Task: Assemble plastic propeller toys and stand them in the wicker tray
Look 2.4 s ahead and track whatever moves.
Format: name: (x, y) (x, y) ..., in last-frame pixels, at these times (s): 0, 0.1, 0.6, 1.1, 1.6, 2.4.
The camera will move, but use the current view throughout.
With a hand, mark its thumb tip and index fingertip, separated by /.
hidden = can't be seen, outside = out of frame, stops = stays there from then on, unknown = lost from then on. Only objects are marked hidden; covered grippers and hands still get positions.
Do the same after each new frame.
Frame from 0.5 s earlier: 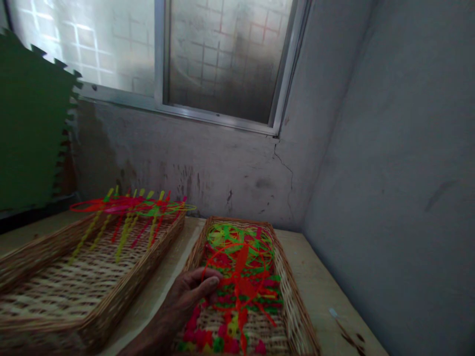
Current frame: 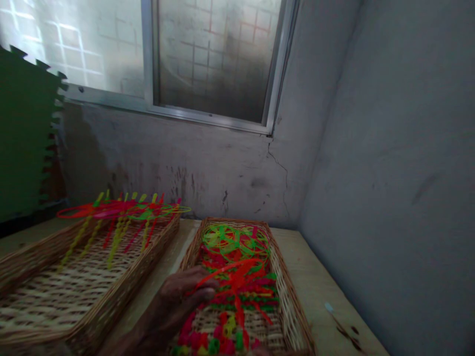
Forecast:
orange twisted plastic stick: hidden hidden (256, 271) (276, 286) (285, 280) (284, 284)
orange ringed propeller: (235, 275) (238, 269) (239, 253) (265, 263) (265, 269) (267, 270)
left hand: (214, 292)/(218, 301) (213, 290)/(219, 292) (248, 238)/(249, 241) (265, 254)/(261, 262) (273, 251)/(270, 259) (276, 248)/(274, 256)

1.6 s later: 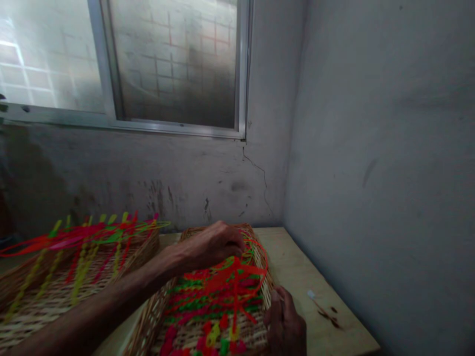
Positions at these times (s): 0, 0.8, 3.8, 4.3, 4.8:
orange twisted plastic stick: (263, 276) (261, 280) (229, 321) (242, 319) (231, 278)
orange ringed propeller: (239, 269) (242, 269) (234, 300) (231, 320) (216, 300)
right hand: (275, 292)/(271, 289) (278, 293)/(273, 289) (242, 326)/(240, 346) (255, 332)/(248, 351) (233, 265)/(235, 274)

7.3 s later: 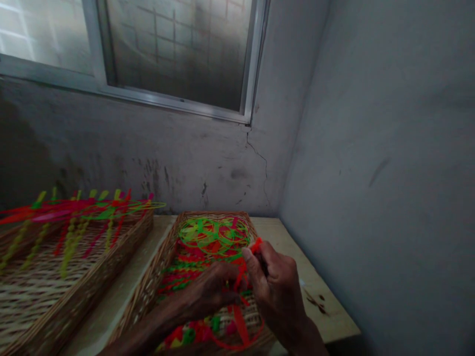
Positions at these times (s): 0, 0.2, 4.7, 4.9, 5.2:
orange twisted plastic stick: (243, 269) (246, 268) (93, 251) stops
orange ringed propeller: (236, 300) (234, 300) (97, 224) stops
right hand: (249, 253)/(253, 271) (254, 254)/(256, 271) (244, 298)/(238, 309) stops

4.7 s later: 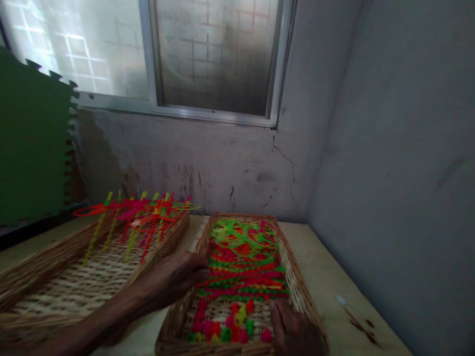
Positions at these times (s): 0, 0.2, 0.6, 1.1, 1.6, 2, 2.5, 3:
pink twisted plastic stick: hidden hidden hidden hidden hidden (287, 282) (282, 276) (281, 274)
right hand: (279, 305)/(273, 315) (278, 304)/(274, 314) (277, 303)/(274, 316) (269, 287)/(256, 274) (282, 287)/(268, 276) (276, 283)/(261, 280) (300, 298)/(292, 292) (299, 300)/(291, 298)

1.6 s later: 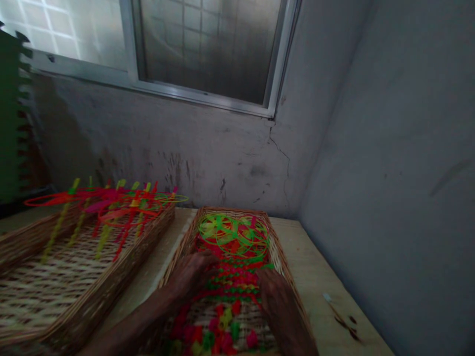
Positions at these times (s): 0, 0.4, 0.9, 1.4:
pink twisted plastic stick: hidden (277, 283) (272, 276) (271, 275)
left hand: (216, 268)/(217, 270) (227, 274)/(228, 276) (221, 254)/(228, 257) (238, 303)/(237, 309)
right hand: (272, 288)/(257, 276) (265, 284)/(250, 281) (289, 301)/(281, 293) (288, 302)/(280, 300)

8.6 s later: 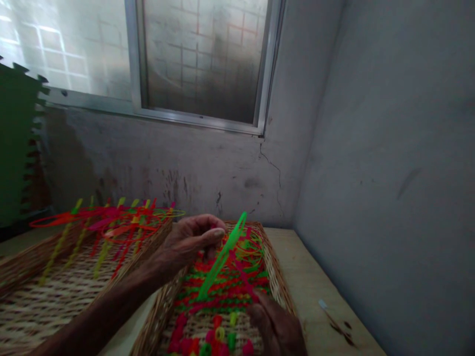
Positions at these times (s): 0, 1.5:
green ringed propeller: (225, 254) (255, 287)
left hand: (226, 233)/(224, 237) (261, 253)/(253, 259)

